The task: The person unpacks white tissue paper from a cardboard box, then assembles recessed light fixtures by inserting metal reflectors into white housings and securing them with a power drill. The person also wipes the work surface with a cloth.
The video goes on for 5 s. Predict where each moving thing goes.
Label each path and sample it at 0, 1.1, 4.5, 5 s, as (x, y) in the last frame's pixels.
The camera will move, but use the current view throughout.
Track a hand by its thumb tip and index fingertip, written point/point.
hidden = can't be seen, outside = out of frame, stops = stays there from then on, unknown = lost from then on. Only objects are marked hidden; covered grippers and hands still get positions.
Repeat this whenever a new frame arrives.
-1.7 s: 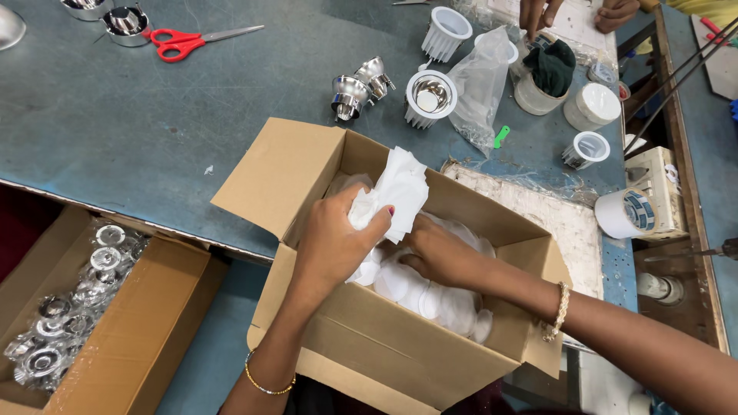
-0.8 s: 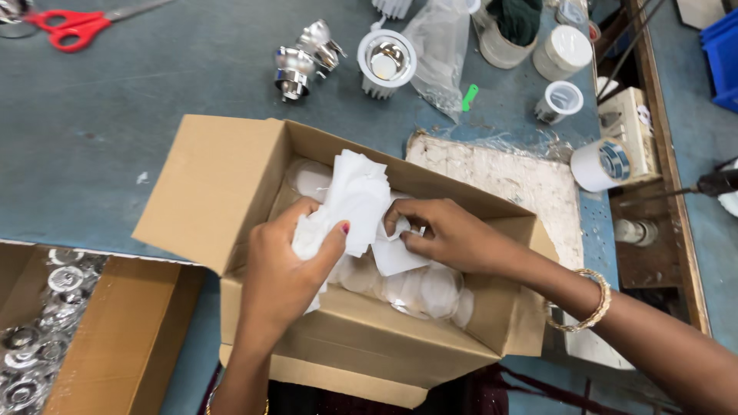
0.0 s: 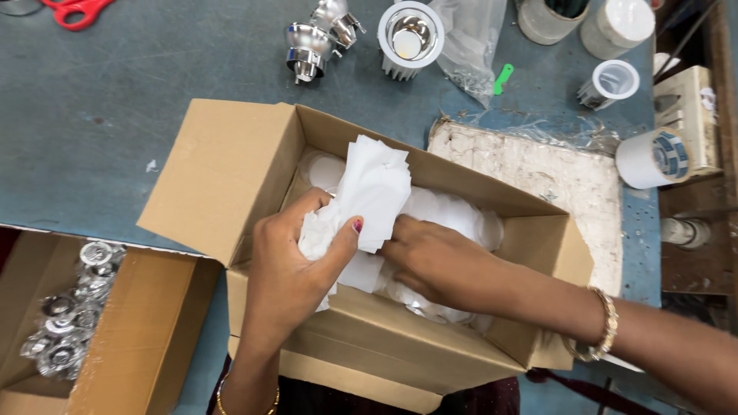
bunch of white tissue paper: (363, 196) (364, 201) (297, 212) (350, 238)
left hand: (357, 223)/(342, 229) (357, 225)/(348, 213) (297, 206)/(284, 202) (341, 227)/(329, 218)
right hand: (402, 282)/(385, 256) (444, 259)/(441, 251) (344, 279)/(349, 235) (381, 284)/(382, 258)

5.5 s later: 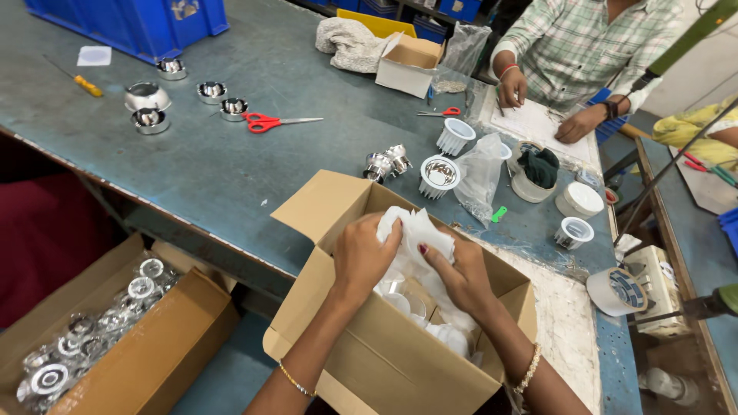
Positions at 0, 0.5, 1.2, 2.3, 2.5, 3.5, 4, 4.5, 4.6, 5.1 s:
bunch of white tissue paper: (413, 235) (467, 254) (484, 344) (460, 320) (443, 333) (443, 333) (248, 282) (400, 289) (406, 290) (435, 293)
smaller bunch of white tissue paper: hidden hidden hidden hidden hidden hidden outside (506, 342) (506, 335) (491, 307)
left hand: (399, 222)/(395, 221) (450, 240)/(431, 232) (460, 363)/(446, 348) (463, 332)/(462, 316) (442, 320)/(432, 312) (458, 322)/(460, 320) (266, 256)/(275, 264) (404, 274)/(404, 269) (413, 276)/(411, 269) (446, 281)/(445, 276)
right hand: (426, 251)/(423, 241) (489, 254)/(487, 251) (485, 285)/(470, 278) (447, 321)/(426, 309) (443, 328)/(420, 316) (472, 378)/(452, 362) (435, 366)/(426, 354) (499, 331)/(495, 313) (496, 326)/(492, 310) (466, 301)/(460, 290)

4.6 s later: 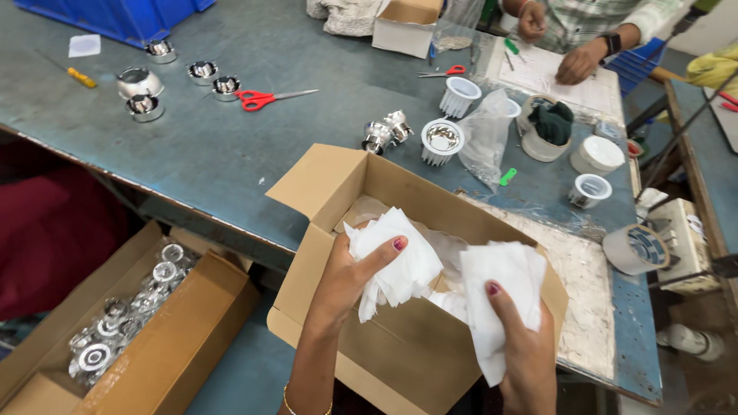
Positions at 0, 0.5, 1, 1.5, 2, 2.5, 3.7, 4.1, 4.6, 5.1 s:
bunch of white tissue paper: (394, 257) (430, 259) (424, 220) (421, 236) (356, 208) (365, 211) (374, 214) stops
smaller bunch of white tissue paper: (503, 297) (489, 270) (496, 274) (488, 267) (434, 246) (429, 250) (457, 271) (473, 268) (454, 258) (453, 246)
left hand: (400, 242)/(400, 236) (438, 246)/(439, 241) (418, 208)/(419, 200) (423, 223)/(427, 208) (362, 189)/(373, 175) (372, 190)/(380, 182) (380, 194)/(377, 193) stops
right hand: (491, 289)/(489, 273) (462, 265)/(457, 255) (465, 240)/(464, 234) (468, 236)/(467, 233) (448, 238)/(450, 238) (432, 240)/(432, 235) (463, 256)/(466, 250) (475, 252)/(482, 248) (435, 253)/(444, 240) (448, 236)/(454, 232)

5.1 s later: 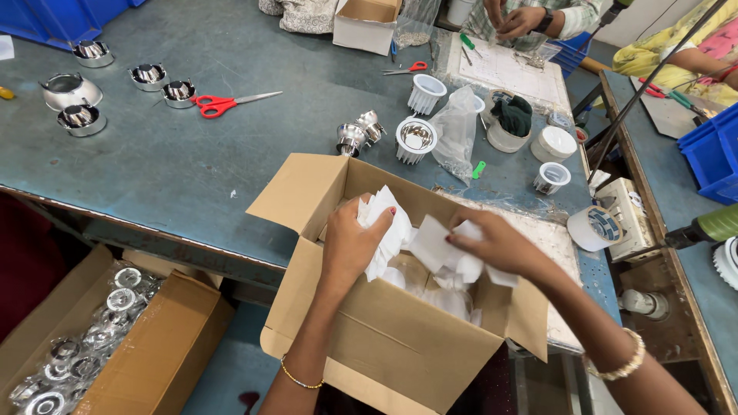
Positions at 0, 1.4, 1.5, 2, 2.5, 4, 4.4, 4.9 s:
bunch of white tissue paper: (385, 228) (385, 228) (385, 230) (383, 230) (383, 231) (394, 239) (398, 247) (398, 234)
smaller bunch of white tissue paper: (455, 251) (483, 275) (464, 277) (423, 259) (449, 268) (481, 271) (478, 267) (460, 251)
left hand: (390, 211)/(380, 210) (392, 212)/(383, 211) (392, 210)/(380, 207) (390, 212)/(380, 211) (388, 212)/(381, 212) (402, 215)/(398, 222) (413, 231)/(406, 236) (403, 225)/(396, 224)
right hand: (451, 242)/(455, 237) (473, 250)/(469, 232) (449, 269)/(443, 246) (433, 264)/(431, 260) (420, 250)/(424, 239) (443, 251)/(443, 242) (436, 243)/(428, 218) (428, 223)/(424, 220)

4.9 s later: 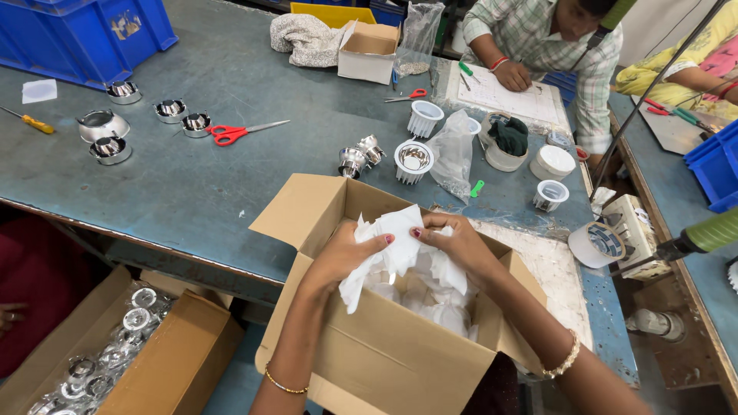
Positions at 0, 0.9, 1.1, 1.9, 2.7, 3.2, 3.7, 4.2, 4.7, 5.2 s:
bunch of white tissue paper: (386, 248) (368, 229) (375, 231) (380, 241) (380, 244) (389, 251) (373, 235) (378, 241) (380, 247) (381, 247)
smaller bunch of white tissue paper: (445, 263) (423, 292) (478, 298) (467, 292) (460, 279) (468, 266) (442, 263) (467, 280) (480, 270) (493, 264)
left hand: (390, 239)/(385, 238) (364, 208)/(359, 210) (367, 210)/(365, 212) (380, 218)/(378, 222) (382, 223)/(380, 224) (397, 240)/(390, 239) (364, 205)/(369, 215) (376, 212)/(378, 226) (379, 215)/(383, 228) (382, 218)/(381, 230)
right hand: (413, 236)/(410, 234) (454, 314)/(439, 292) (486, 295)/(485, 283) (444, 277)/(446, 269) (464, 258)/(460, 249) (441, 242)/(446, 238) (449, 262)/(461, 258) (471, 272)/(477, 265) (478, 251)/(475, 250) (502, 242)/(492, 234)

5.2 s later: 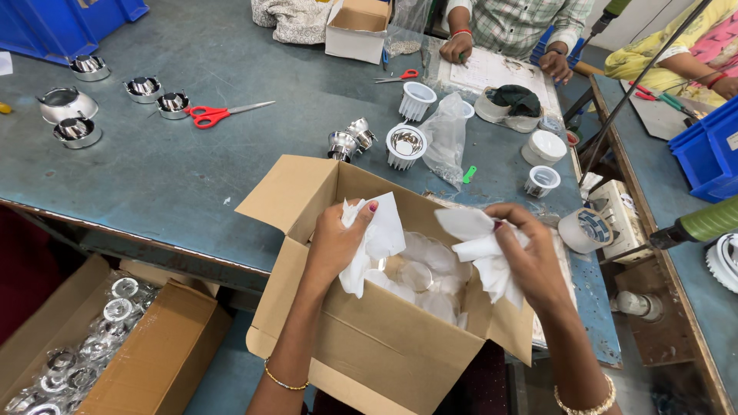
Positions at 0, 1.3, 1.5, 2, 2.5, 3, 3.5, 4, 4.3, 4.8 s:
bunch of white tissue paper: (372, 236) (372, 237) (372, 238) (391, 247) (396, 257) (419, 241) (411, 223) (410, 232) (404, 255) (389, 257)
smaller bunch of white tissue paper: (489, 254) (471, 278) (472, 276) (475, 267) (465, 267) (476, 237) (474, 251) (471, 267) (470, 276) (464, 249)
left hand: (373, 206)/(372, 219) (373, 207)/(372, 218) (376, 209)/(371, 220) (397, 228)/(412, 223) (420, 241)/(421, 236) (432, 218)/(428, 193) (426, 215)/(426, 209) (427, 220)/(424, 191) (420, 239)/(424, 194) (423, 245)/(418, 237)
right hand: (499, 231)/(488, 222) (475, 249)/(465, 246) (476, 245)/(466, 248) (469, 231)/(458, 229) (457, 233)/(456, 239) (480, 201)/(477, 208) unknown

